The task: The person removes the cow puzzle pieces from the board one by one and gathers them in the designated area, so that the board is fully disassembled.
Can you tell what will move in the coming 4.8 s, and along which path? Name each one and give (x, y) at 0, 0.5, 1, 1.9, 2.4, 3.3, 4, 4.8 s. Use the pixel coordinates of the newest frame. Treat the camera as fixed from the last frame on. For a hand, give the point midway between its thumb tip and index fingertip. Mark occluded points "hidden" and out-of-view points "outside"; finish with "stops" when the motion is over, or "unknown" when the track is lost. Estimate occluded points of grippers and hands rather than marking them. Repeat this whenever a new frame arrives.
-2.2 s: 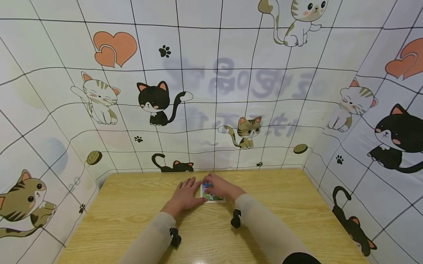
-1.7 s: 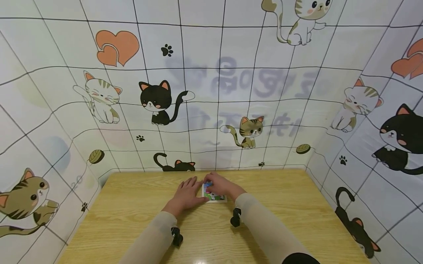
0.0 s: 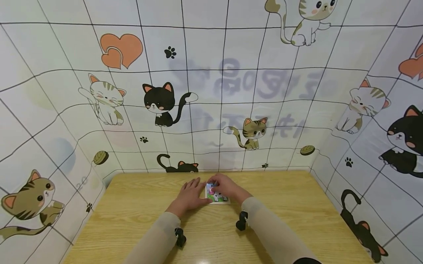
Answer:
blue and pink corner puzzle piece: (212, 186) (213, 185) (217, 184) (237, 181) (240, 181) (242, 185) (242, 186) hidden
right hand: (212, 187) (213, 185) (219, 184) (240, 182) (244, 181) (245, 185) (242, 184) (217, 188)

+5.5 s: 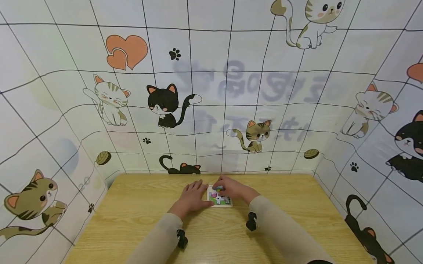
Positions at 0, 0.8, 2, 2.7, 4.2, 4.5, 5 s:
blue and yellow edge puzzle piece: (219, 188) (219, 188) (220, 188) (223, 186) (247, 183) (251, 182) (254, 182)
right hand: (218, 192) (218, 191) (219, 189) (222, 188) (249, 184) (253, 184) (258, 182)

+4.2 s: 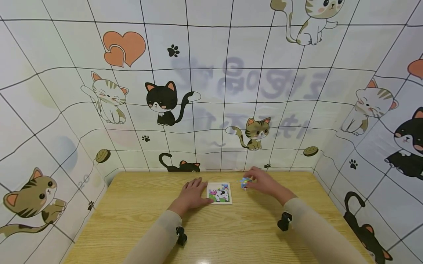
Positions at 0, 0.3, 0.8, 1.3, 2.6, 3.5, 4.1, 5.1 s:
blue and yellow edge puzzle piece: (247, 180) (250, 180) (254, 180) (255, 181) (253, 184) hidden hidden (255, 185)
right hand: (248, 182) (252, 181) (258, 180) (258, 181) (256, 186) (247, 186) (231, 188) (225, 190)

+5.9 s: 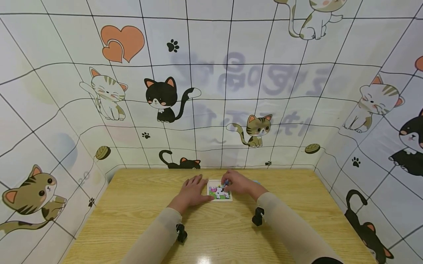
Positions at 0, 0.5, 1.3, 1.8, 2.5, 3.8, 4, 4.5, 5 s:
blue corner puzzle piece: (227, 183) (226, 183) (227, 182) (228, 182) (236, 183) (259, 181) (262, 181) (265, 181) (266, 182)
right hand: (226, 188) (226, 185) (227, 184) (230, 184) (238, 184) (261, 182) (263, 181) (268, 181) (268, 182)

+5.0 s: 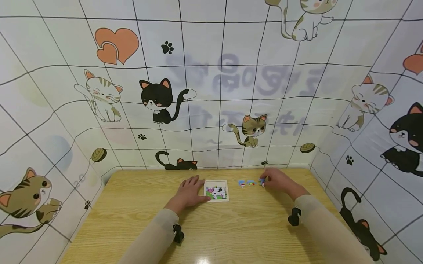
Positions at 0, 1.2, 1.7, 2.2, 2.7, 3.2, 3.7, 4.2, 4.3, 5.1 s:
right hand: (264, 182) (265, 182) (258, 178) (243, 181) (225, 185) (215, 186) (211, 190) stops

